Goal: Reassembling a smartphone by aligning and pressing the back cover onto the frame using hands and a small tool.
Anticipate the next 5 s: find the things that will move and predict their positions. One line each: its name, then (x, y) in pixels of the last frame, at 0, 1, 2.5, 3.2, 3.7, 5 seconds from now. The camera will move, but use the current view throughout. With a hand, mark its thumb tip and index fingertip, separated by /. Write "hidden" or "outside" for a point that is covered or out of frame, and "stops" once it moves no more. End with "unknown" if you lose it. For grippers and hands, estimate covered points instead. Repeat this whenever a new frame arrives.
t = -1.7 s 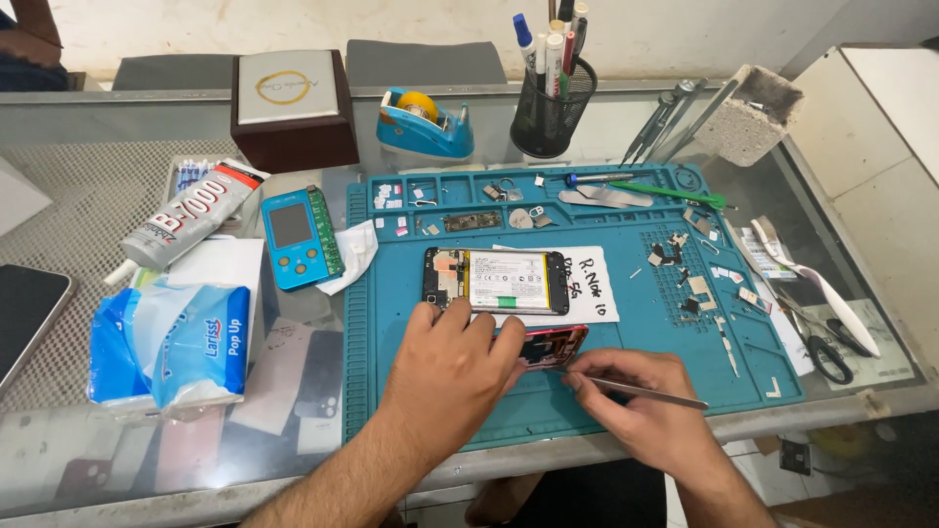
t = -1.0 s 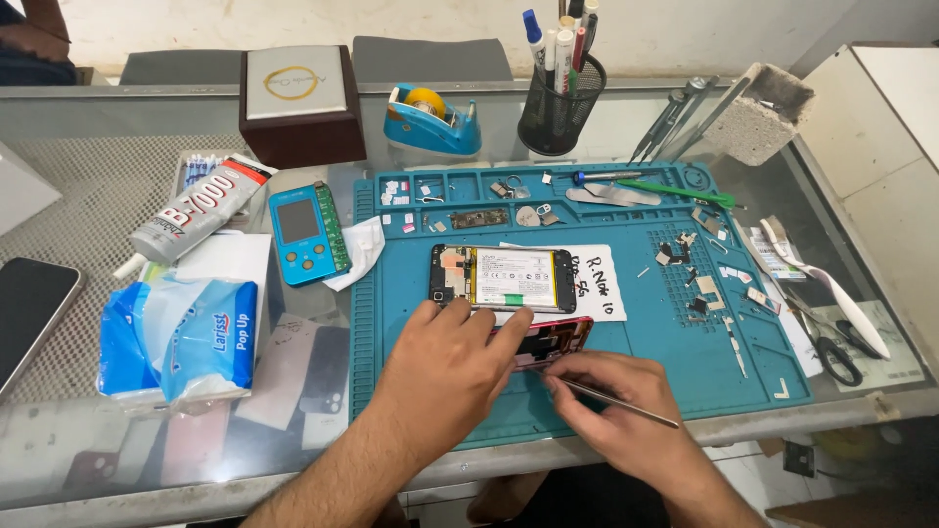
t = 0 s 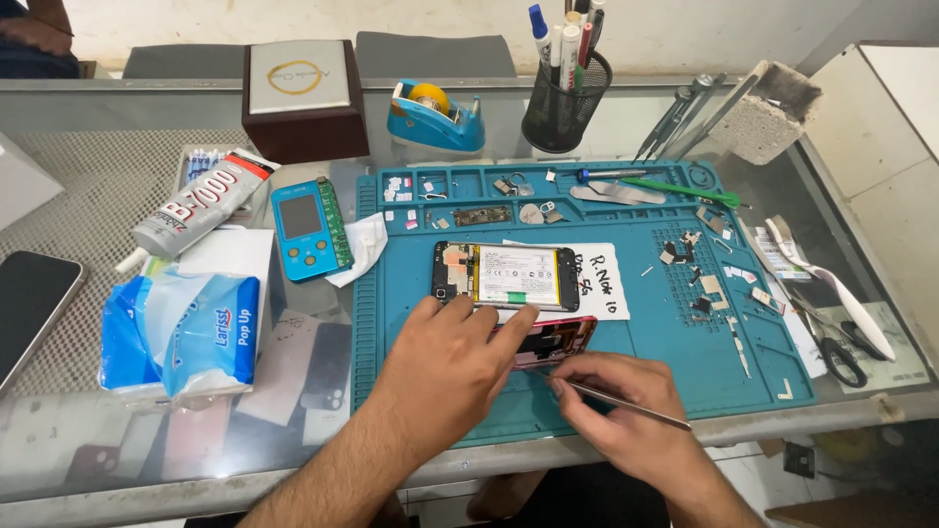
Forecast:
red phone back cover: (546, 342) (543, 345) (540, 345) (541, 344) (539, 344) (547, 317)
metal tweezers: (619, 402) (596, 408) (593, 419) (619, 423) (619, 421) (634, 389)
left hand: (513, 353)/(527, 308) (493, 361)/(530, 308) (495, 366)/(528, 310) (495, 360)/(525, 308) (494, 358)/(525, 309) (522, 352)/(527, 303)
right hand: (557, 384)/(552, 380) (538, 388)/(533, 385) (531, 395)/(527, 388) (556, 393)/(553, 386) (559, 393)/(552, 388) (566, 345)/(570, 303)

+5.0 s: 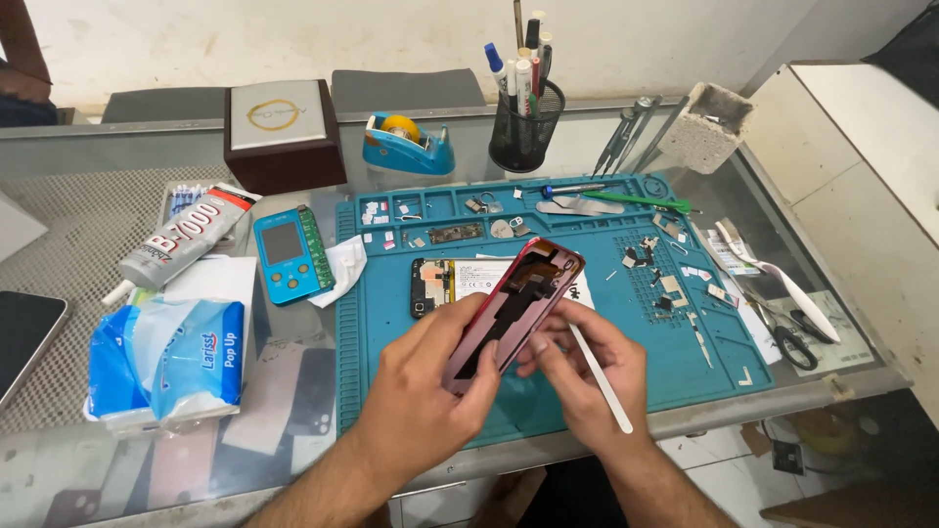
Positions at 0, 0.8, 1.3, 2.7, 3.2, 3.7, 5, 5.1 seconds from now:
red phone back cover: (514, 314) (524, 326) (538, 329) (537, 336) (535, 338) (525, 337) (514, 370) (513, 368)
metal tweezers: (599, 375) (607, 369) (606, 367) (618, 366) (617, 367) (620, 368) (617, 400) (615, 399)
left hand: (491, 344)/(493, 300) (482, 357)/(539, 314) (507, 366)/(544, 300) (504, 372)/(541, 311) (502, 369)/(539, 311) (495, 360)/(530, 309) (497, 367)/(496, 417) (495, 364)/(493, 418)
right hand: (534, 340)/(537, 302) (552, 337)/(547, 294) (549, 329)/(549, 302) (566, 341)/(564, 296) (566, 338)/(567, 295) (566, 333)/(564, 295) (568, 389)/(564, 379) (568, 389)/(563, 380)

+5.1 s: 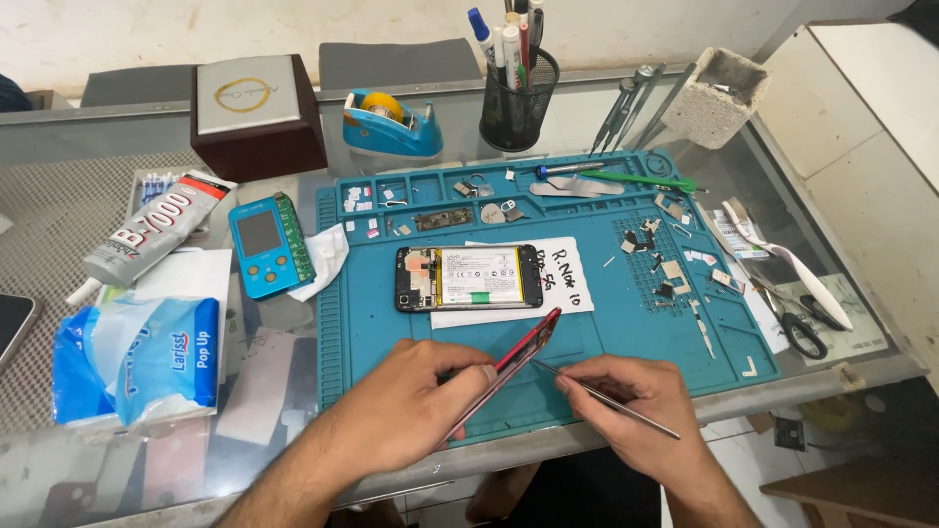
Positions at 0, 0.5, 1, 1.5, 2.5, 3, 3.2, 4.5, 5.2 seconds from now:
red phone back cover: (502, 371) (504, 368) (504, 369) (500, 375) (459, 281) (467, 269) (515, 220) (551, 195) (392, 182)
opened smartphone body with battery: (469, 277) (469, 277) (469, 277) (469, 277) (469, 277) (469, 277) (469, 277) (499, 281) (488, 284)
metal tweezers: (612, 402) (612, 401) (618, 399) (630, 402) (711, 195) (706, 206) stops
white handwritten paper note: (552, 276) (552, 276) (552, 276) (552, 276) (552, 276) (552, 276) (552, 276) (543, 314) (512, 319)
left hand: (482, 367)/(480, 424) (487, 366)/(475, 423) (487, 365)/(468, 423) (486, 366)/(465, 422) (427, 289)/(479, 287) (425, 265)/(446, 258) (408, 263)/(445, 249) (486, 302)/(471, 211) (397, 213)/(399, 188)
right hand: (563, 387)/(558, 377) (561, 388)/(556, 376) (564, 382)/(559, 375) (579, 397)/(580, 381) (714, 177)/(746, 217) (481, 299)/(469, 300) (536, 229)/(525, 230) (582, 203)/(559, 191) (507, 295)/(484, 224)

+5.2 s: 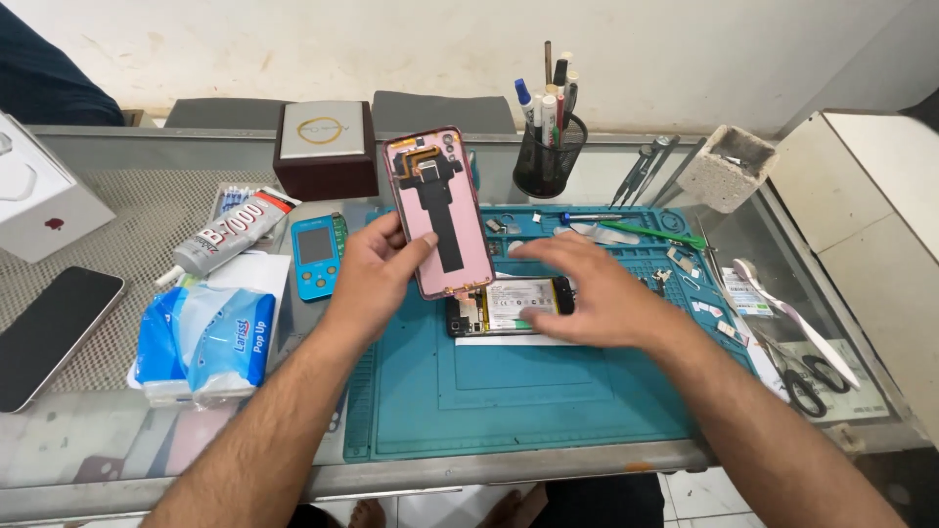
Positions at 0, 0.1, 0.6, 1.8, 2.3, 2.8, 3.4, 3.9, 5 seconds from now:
red phone back cover: (439, 213) (430, 211) (422, 206) (429, 214) (433, 215) (427, 210) (427, 213) (421, 211) (420, 207)
opened smartphone body with battery: (509, 307) (503, 310) (503, 310) (499, 314) (498, 315) (504, 309) (502, 330) (463, 349) (472, 338)
white handwritten paper note: (528, 339) (493, 341) (486, 340) (480, 339) (478, 340) (483, 339) (514, 413) (435, 425) (407, 364)
left hand: (440, 238)/(443, 218) (429, 231)/(434, 212) (422, 225)/(429, 209) (426, 231)/(439, 218) (428, 234)/(440, 219) (424, 229)/(434, 216) (423, 231)/(433, 216) (417, 230)/(427, 214) (414, 229)/(427, 209)
right hand: (525, 318)/(511, 255) (509, 351)/(489, 280) (510, 342)/(486, 293) (511, 343)/(484, 296) (508, 341)/(482, 301) (516, 350)/(498, 275) (468, 351)/(520, 293) (439, 332)/(514, 281) (499, 381)/(474, 298)

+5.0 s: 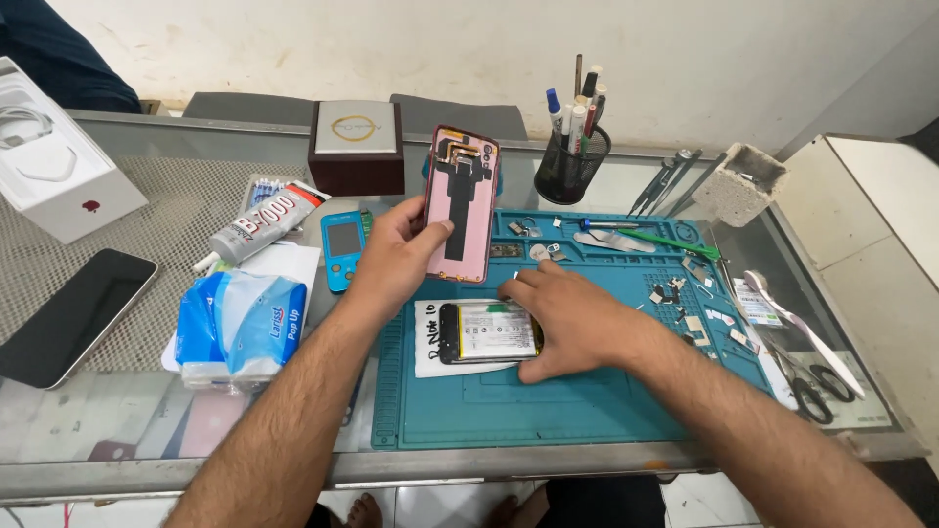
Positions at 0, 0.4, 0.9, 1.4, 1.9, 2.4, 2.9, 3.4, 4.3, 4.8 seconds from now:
red phone back cover: (459, 204) (512, 264) (529, 308) (512, 287) (510, 288) (510, 290) (510, 290) (511, 288) (511, 285) (520, 308)
opened smartphone body with battery: (502, 331) (521, 317) stops
white handwritten paper note: (452, 349) (498, 339) stops
left hand: (453, 224)/(465, 206) (483, 282)/(507, 263) (494, 319)/(512, 304) (472, 299)/(487, 282) (470, 300)/(485, 284) (476, 304)/(487, 284) (476, 303)/(487, 284) (476, 304)/(488, 283) (472, 300)/(487, 283) (491, 329)/(501, 299)
right hand: (525, 374)/(500, 295) (607, 269)/(621, 253) (586, 310)/(570, 295) (558, 343)/(560, 316) (541, 387)/(539, 328) (547, 403)/(549, 352) (548, 390)/(545, 339) (548, 390)/(545, 348) (567, 391)/(560, 336) (585, 348)/(589, 341)

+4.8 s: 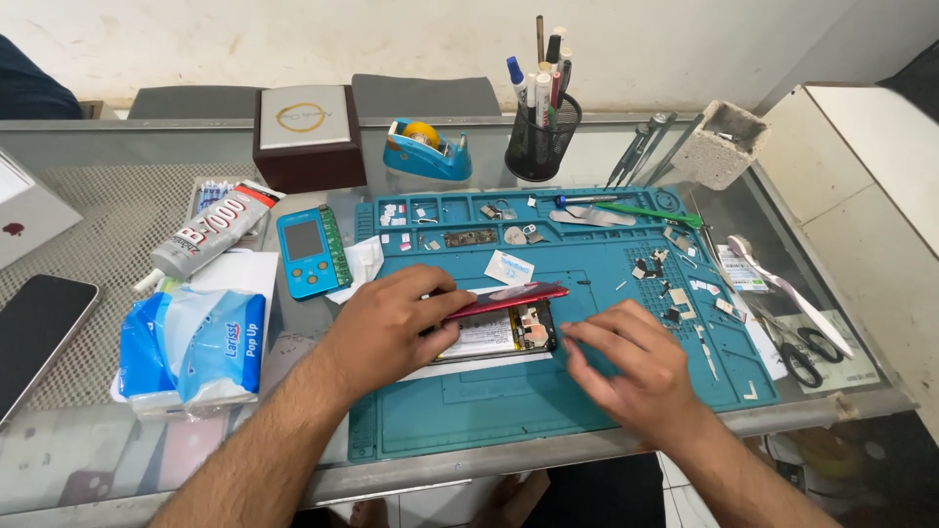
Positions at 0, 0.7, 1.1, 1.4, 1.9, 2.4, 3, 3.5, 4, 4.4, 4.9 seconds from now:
red phone back cover: (493, 301) (498, 310) (497, 306) (497, 308) (498, 311) (495, 307) (495, 310) (497, 311) (498, 312) (492, 322) (493, 323)
left hand: (463, 326)/(471, 293) (465, 330)/(477, 311) (462, 330)/(472, 305) (463, 331)/(473, 306) (466, 334)/(475, 308) (462, 333)/(471, 307) (460, 335)/(471, 308) (462, 341)/(475, 302) (463, 341)/(475, 301) (468, 361)/(473, 319) (477, 372)/(478, 278)
right hand: (562, 339)/(566, 332) (547, 338)/(537, 336) (545, 341)/(535, 333) (539, 339)/(531, 332) (540, 343)/(531, 338) (537, 345)/(530, 338) (540, 347)/(527, 340) (534, 363)/(525, 343) (559, 364)/(562, 358) (571, 310)/(573, 286) (580, 313)/(589, 282)

